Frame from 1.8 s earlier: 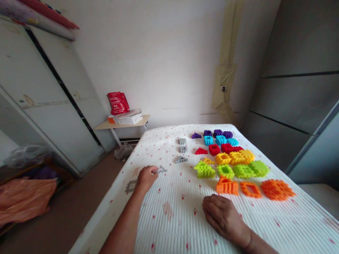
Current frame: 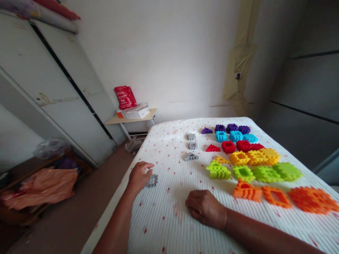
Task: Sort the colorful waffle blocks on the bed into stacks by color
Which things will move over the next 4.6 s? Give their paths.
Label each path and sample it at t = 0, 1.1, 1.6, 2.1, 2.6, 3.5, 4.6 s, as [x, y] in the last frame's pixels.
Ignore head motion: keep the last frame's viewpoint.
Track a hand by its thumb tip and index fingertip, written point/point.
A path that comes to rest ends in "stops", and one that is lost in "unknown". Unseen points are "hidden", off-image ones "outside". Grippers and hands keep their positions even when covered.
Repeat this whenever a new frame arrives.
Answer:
gray square waffle block: [152, 181] [172, 175] [176, 175] [189, 137] [190, 136] stops
gray square window waffle block: [141, 183] [141, 183] [141, 183] [141, 183] [141, 183] hidden [163, 170]
left hand: [152, 169]/[155, 166] [169, 171]/[166, 164] [172, 174]/[170, 167] [134, 171]/[135, 168] [133, 172]/[133, 169] unknown
right hand: [190, 208]/[192, 212] [187, 188]/[182, 178] [176, 183]/[176, 170] [191, 143]/[190, 138] [191, 146]/[192, 143] [189, 199]/[186, 195] unknown

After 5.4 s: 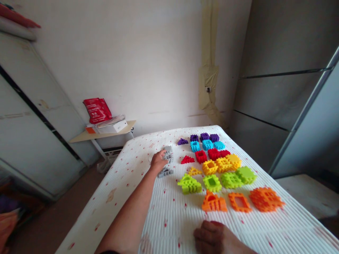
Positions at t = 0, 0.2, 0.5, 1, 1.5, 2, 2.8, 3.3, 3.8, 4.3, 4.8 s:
bunch of colorful waffle blocks: [216, 168] [216, 168] [216, 168] [216, 168] [216, 168] [216, 168] [200, 170] [195, 171] [195, 170] [186, 172] [175, 182]
left hand: [166, 162]/[166, 151] [167, 161]/[167, 151] [157, 165]/[154, 159] [133, 206]/[133, 200] [128, 206]/[128, 201] unknown
right hand: outside [197, 253]/[203, 253] [197, 253]/[204, 252] [198, 251]/[204, 252] [281, 217]/[269, 206] outside [209, 144]/[209, 145] [205, 134]/[205, 133] [196, 138]/[198, 138] [185, 138]/[183, 141] [168, 166]/[166, 156]

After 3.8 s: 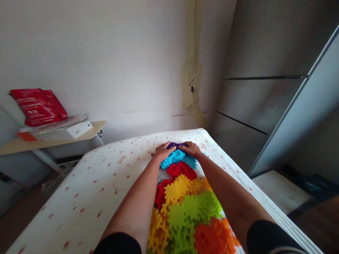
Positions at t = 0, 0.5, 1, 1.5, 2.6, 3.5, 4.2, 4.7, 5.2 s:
bunch of colorful waffle blocks: [181, 196] [168, 217] outside outside outside outside outside outside outside
right hand: [181, 147]/[183, 146] [167, 150]/[165, 153] [139, 205]/[137, 186] [203, 211]/[197, 193] [198, 213]/[200, 193] [133, 205]/[143, 192] [209, 172]/[216, 167] [164, 182]/[170, 177] [148, 185]/[150, 179]

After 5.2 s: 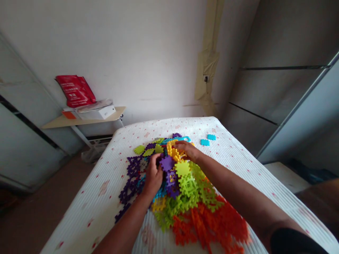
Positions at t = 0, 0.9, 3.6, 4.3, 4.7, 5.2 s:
bunch of colorful waffle blocks: [176, 188] [174, 188] [164, 179] [165, 178] [165, 183] [164, 187]
left hand: [162, 163]/[161, 155] [158, 165]/[155, 160] unknown
right hand: [174, 147]/[173, 145] [232, 227]/[218, 180] [157, 139]/[153, 144] [170, 160]/[164, 155] [207, 157]/[205, 151] [183, 168]/[182, 155]

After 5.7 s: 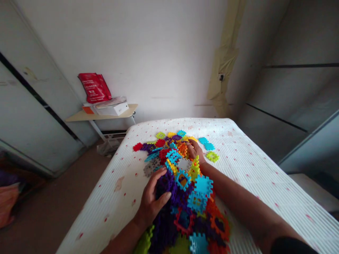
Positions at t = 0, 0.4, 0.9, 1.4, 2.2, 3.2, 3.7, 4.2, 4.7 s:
bunch of colorful waffle blocks: [180, 190] [181, 190] [185, 190] [184, 187] [181, 191] [179, 179] [177, 174] stops
left hand: [168, 191]/[165, 172] [163, 182]/[166, 178] [181, 197]/[189, 179] [185, 165]/[187, 155] unknown

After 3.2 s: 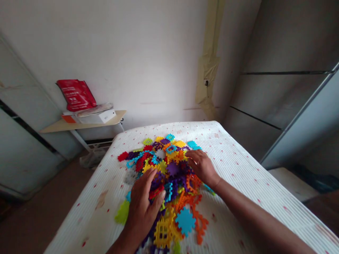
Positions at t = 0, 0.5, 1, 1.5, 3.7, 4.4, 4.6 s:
left hand: [160, 190]/[155, 171] [118, 178]/[118, 174] [120, 179]/[119, 176] [120, 178]/[120, 175] [121, 178]/[121, 178] stops
right hand: [187, 160]/[183, 158] [187, 163]/[185, 160] [186, 162]/[184, 159] [181, 159]/[178, 157] [212, 135]/[214, 133] [212, 134]/[215, 132] [214, 137]/[214, 136]

